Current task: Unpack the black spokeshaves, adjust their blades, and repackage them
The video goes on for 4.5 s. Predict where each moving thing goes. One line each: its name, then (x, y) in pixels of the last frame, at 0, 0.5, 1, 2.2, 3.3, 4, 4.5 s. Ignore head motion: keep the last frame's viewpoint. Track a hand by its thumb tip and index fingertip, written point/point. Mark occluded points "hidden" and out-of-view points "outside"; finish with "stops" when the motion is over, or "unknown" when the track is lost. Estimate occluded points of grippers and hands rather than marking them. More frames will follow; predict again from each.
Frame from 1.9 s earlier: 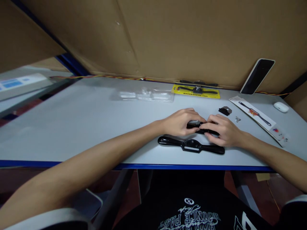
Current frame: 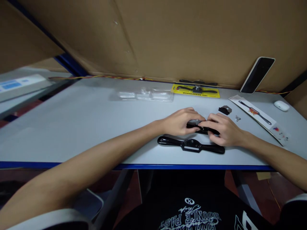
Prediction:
black spokeshave: (201, 129) (202, 128) (201, 128) (201, 129) (202, 128) (202, 127) (201, 123)
small silver screw: hidden (202, 126) hidden (202, 126) (203, 126) (203, 125) (201, 120)
left hand: (199, 128)/(205, 126) (199, 129)/(205, 126) (199, 129)/(205, 126) (197, 128)/(202, 127) (201, 129)/(205, 125) (201, 128)/(205, 120) (200, 123)/(190, 124)
right hand: (210, 131)/(199, 127) (209, 130)/(204, 128) (210, 132)/(202, 132) (206, 130)/(199, 126) (206, 134)/(205, 128) (204, 131)/(203, 124) (204, 128)/(204, 123)

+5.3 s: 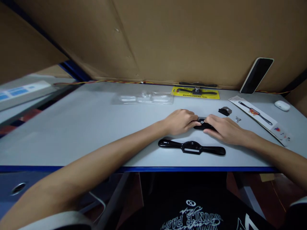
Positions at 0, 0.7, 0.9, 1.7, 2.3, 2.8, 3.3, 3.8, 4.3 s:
black spokeshave: (202, 124) (202, 123) (202, 123) (201, 124) (202, 125) (202, 125) (211, 120) (208, 120) (207, 128)
clear plastic blister tray: (144, 98) (144, 98) (144, 98) (145, 100) (146, 95) (166, 79) (163, 115) (171, 122) (182, 127)
left hand: (200, 122)/(191, 126) (199, 121)/(191, 125) (199, 120)/(191, 125) (167, 98)/(164, 91) (157, 95)/(153, 90) (160, 66)/(164, 92) (174, 104)/(175, 111) (183, 114)/(183, 118) (192, 115)/(194, 114)
right hand: (204, 130)/(205, 127) (205, 129)/(206, 127) (205, 129)/(206, 128) (206, 130)/(201, 122) (206, 130)/(199, 121) (207, 130)/(200, 121) (209, 125)/(219, 124) (207, 126)/(216, 124) (220, 122)/(212, 121)

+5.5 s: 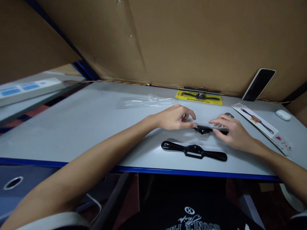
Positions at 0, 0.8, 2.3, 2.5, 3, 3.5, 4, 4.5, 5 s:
black spokeshave: (203, 130) (202, 126) (202, 126) (202, 126) (202, 126) (212, 123) stops
clear plastic blister tray: (201, 132) (202, 130) hidden hidden (202, 130) (212, 127) stops
yellow and white backing card: (259, 123) (260, 123) (202, 111) (199, 118) (186, 99) (157, 101) (152, 113) (152, 115) (156, 115)
left hand: (196, 126)/(194, 122) (194, 123)/(192, 121) (198, 123)/(208, 103) (198, 127)/(215, 119) (188, 112)/(194, 86) (180, 102)/(167, 99) (177, 113)/(162, 113) (176, 116)/(162, 116) (179, 116)/(167, 116)
right hand: (214, 129)/(208, 125) (238, 113)/(241, 111) (221, 135)/(212, 125) (218, 138)/(209, 127) (210, 136)/(203, 119) (217, 133)/(216, 117) (218, 132)/(218, 116) (218, 131)/(217, 115) (217, 131)/(215, 115)

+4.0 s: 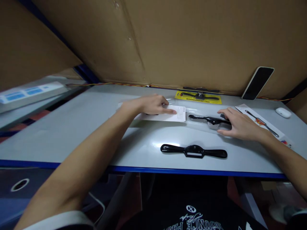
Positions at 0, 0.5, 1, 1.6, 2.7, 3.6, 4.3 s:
clear plastic blister tray: (213, 125) (213, 125) (212, 125) (210, 127) (213, 128) (218, 129) hidden
yellow and white backing card: (151, 113) (151, 115) (156, 115) (168, 118) (176, 121) (181, 122) (186, 124)
left hand: (176, 113)/(162, 113) (176, 116)/(162, 116) (179, 116)/(167, 116) (191, 118)/(178, 118) (191, 117)/(175, 118) (197, 118)/(180, 120) (203, 120)/(184, 122)
right hand: (217, 130)/(217, 115) (217, 130)/(217, 114) (217, 130)/(215, 114) (215, 132)/(212, 115) (215, 133)/(212, 115) (211, 133)/(208, 115) (207, 134)/(204, 116)

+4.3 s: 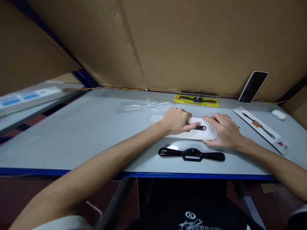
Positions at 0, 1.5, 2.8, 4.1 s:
yellow and white backing card: (184, 128) (177, 121) (180, 122) (182, 124)
left hand: (201, 123)/(182, 125) (192, 119)/(177, 118) (190, 122)/(176, 120) (186, 124)/(173, 122)
right hand: (205, 137)/(202, 119) (214, 126)/(218, 126) (213, 125)/(217, 129) (213, 122)/(218, 131)

